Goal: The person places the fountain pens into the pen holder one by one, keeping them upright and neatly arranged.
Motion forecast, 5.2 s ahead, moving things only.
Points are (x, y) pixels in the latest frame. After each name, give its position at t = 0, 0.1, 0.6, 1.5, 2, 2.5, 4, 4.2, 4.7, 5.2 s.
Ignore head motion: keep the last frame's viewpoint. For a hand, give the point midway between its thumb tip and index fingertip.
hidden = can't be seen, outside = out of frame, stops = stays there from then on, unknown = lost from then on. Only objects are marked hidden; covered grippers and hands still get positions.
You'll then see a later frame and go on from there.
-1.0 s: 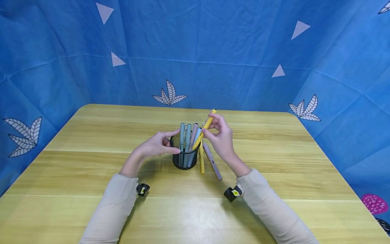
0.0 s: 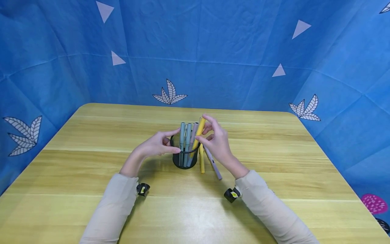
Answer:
yellow fountain pen: (197, 138) (196, 140) (189, 146) stops
right hand: (200, 127) (199, 128) (198, 131) (203, 130) (205, 133) (206, 137) (205, 147) (206, 147) (208, 150) (207, 152)

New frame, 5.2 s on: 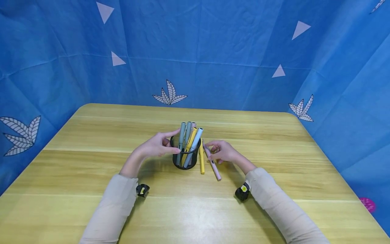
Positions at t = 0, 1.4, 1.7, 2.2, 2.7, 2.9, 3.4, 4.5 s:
light purple fountain pen: (213, 163) (216, 161) (215, 158) (213, 153) (214, 147) (214, 145) (213, 143) (212, 128)
right hand: (207, 152) (211, 150) (211, 148) (211, 143) (213, 138) (215, 134) (217, 126) (222, 115)

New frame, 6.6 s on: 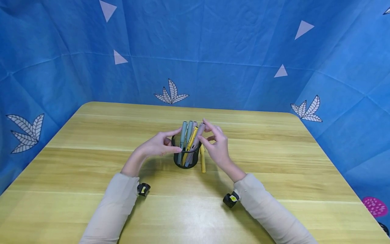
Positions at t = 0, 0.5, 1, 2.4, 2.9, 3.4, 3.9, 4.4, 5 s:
right hand: (202, 129) (199, 132) (199, 132) (210, 131) (210, 133) (209, 137) (206, 138) (206, 138) (203, 140)

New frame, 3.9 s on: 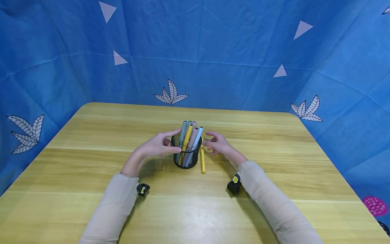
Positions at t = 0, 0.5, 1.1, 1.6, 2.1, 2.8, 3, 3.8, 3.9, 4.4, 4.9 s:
yellow fountain pen: (202, 157) (202, 157) (202, 157) (203, 157) (204, 156) (206, 155) (206, 153) (206, 153) (206, 153) (206, 148) (212, 139)
right hand: (206, 138) (206, 138) (202, 140) (202, 141) (202, 143) (205, 143) (206, 142) (206, 141) (206, 140) (207, 135) (213, 128)

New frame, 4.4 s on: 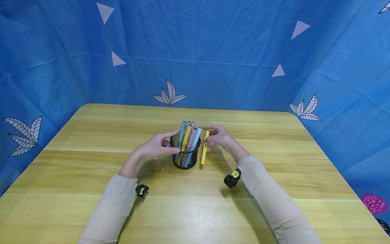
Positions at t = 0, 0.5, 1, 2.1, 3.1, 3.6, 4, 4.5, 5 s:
yellow fountain pen: (205, 148) (211, 139) (214, 134) (215, 126) (201, 129) (197, 133) (197, 135) (194, 140) hidden
right hand: (206, 135) (212, 128) (216, 124) (222, 111) (208, 117) (200, 122) (199, 124) (196, 129) unknown

